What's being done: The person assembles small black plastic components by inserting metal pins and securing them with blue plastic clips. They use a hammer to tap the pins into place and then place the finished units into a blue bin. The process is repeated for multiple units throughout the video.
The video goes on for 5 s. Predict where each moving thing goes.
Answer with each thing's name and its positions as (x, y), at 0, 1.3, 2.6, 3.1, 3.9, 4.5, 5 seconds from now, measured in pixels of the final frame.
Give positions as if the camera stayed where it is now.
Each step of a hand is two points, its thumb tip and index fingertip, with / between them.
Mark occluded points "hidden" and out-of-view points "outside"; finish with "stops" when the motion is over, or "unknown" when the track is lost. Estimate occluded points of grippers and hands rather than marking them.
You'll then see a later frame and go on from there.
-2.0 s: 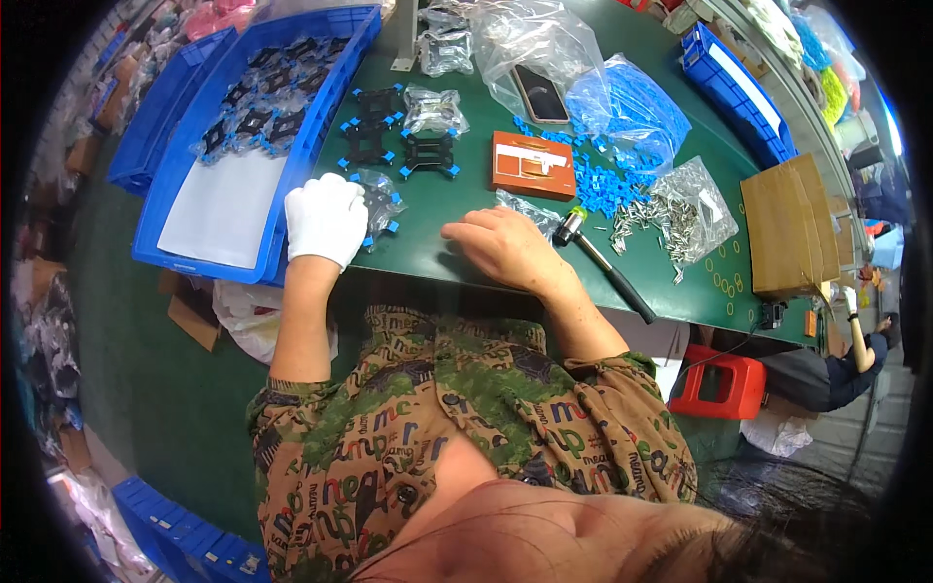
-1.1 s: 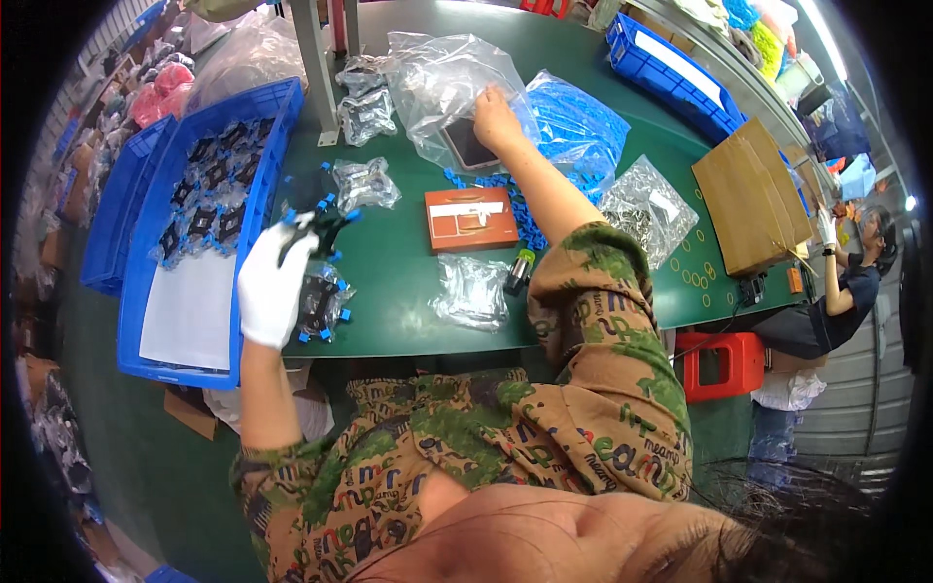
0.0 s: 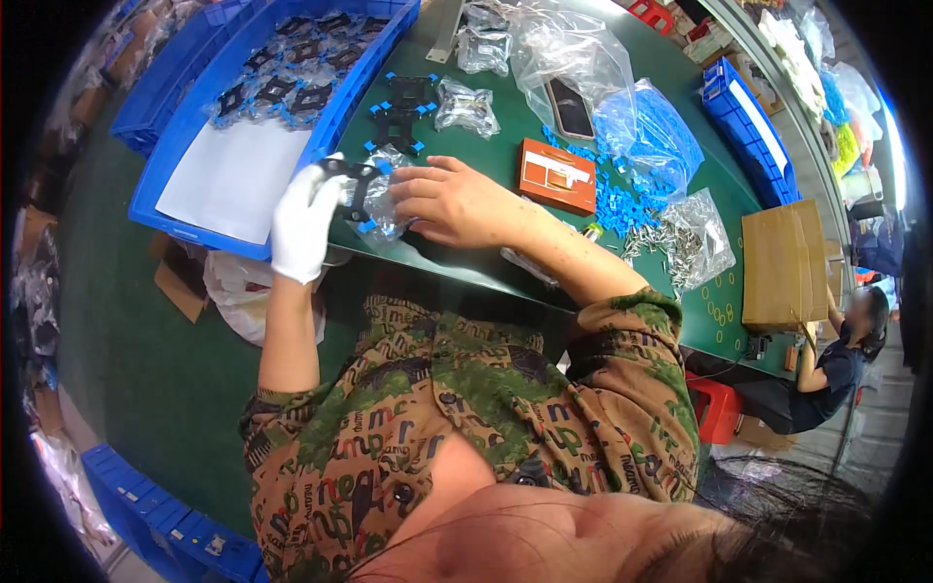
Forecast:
black bracket with blue clips: (354, 187) (377, 187) (377, 179) (370, 189) (390, 191) (388, 199) (375, 203)
small clear plastic bag: (388, 187) (396, 195) (398, 200) (398, 196) (406, 209) (406, 209) hidden
left hand: (334, 183)/(337, 164) (380, 173)/(367, 167) (370, 185)/(356, 166) (376, 188)/(370, 167) (384, 198)/(381, 189) (363, 207)/(363, 197) (377, 114)/(366, 99)
right hand: (423, 228)/(406, 212) (496, 229)/(489, 217) (418, 191)/(431, 198) (416, 189)/(433, 194) (563, 115)/(563, 115) (586, 99)/(587, 101) (422, 184)/(418, 169)

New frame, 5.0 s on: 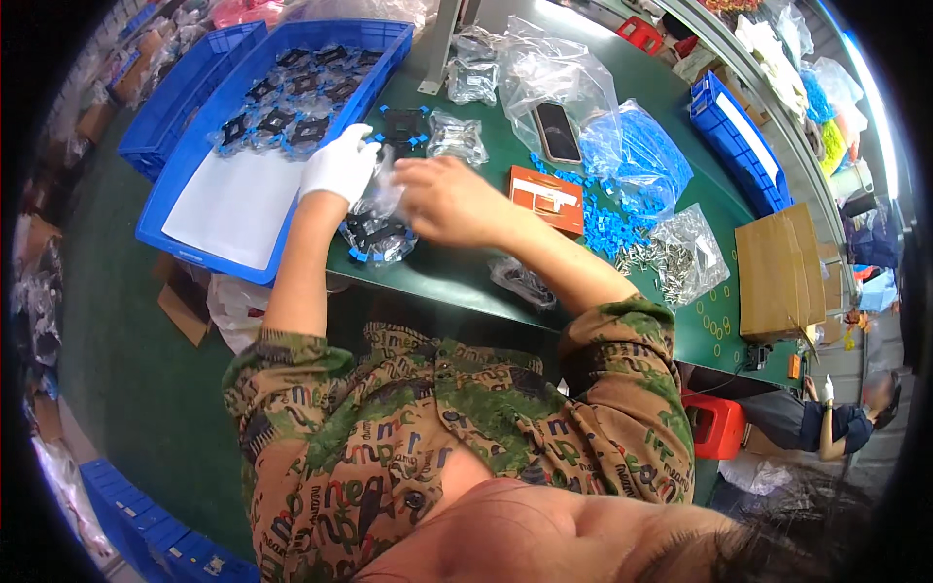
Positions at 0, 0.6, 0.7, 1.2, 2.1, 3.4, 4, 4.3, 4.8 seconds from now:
black bracket with blue clips: (388, 159) (383, 155) (384, 134) (375, 224) (380, 222) hidden hidden hidden hidden
small clear plastic bag: (386, 182) (371, 217) (375, 214) (386, 210) (407, 219) (407, 219) (407, 219) (407, 219) hidden
small clear plastic bag: hidden hidden hidden hidden hidden hidden (568, 121) (452, 137) (390, 205)
left hand: (376, 147)/(366, 132) (386, 147)/(371, 110) (379, 135)/(361, 98) (360, 208)/(353, 177) (379, 204)/(376, 181) (401, 221)/(388, 187) (407, 219)/(390, 187) (378, 190)/(370, 168) (380, 221)/(375, 206)
right hand: (419, 214)/(414, 199) (407, 247)/(388, 237) (411, 247)/(391, 238) (420, 248)/(399, 239) (461, 235)/(448, 223) (558, 117)/(559, 109) (566, 121)/(565, 118) (479, 168)/(473, 155) (421, 252)/(401, 232)

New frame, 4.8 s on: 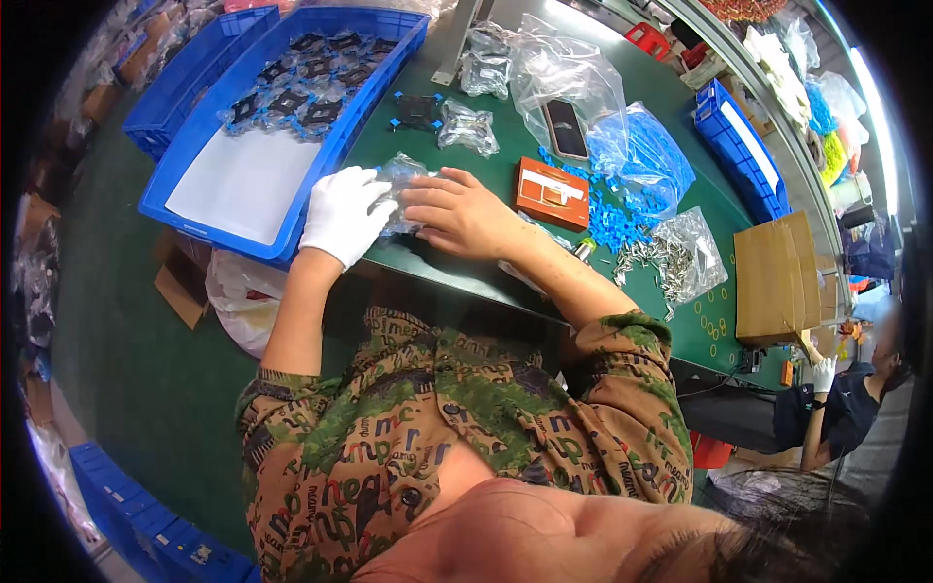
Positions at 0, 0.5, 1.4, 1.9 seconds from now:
black bracket with blue clips: (417, 111) (417, 111) (414, 112) (395, 127)
left hand: (388, 203)/(382, 189) (397, 217)/(389, 181) (411, 96)/(419, 91) (388, 124)/(389, 107)
right hand: (427, 237)/(409, 215) (425, 222)/(421, 188) stops

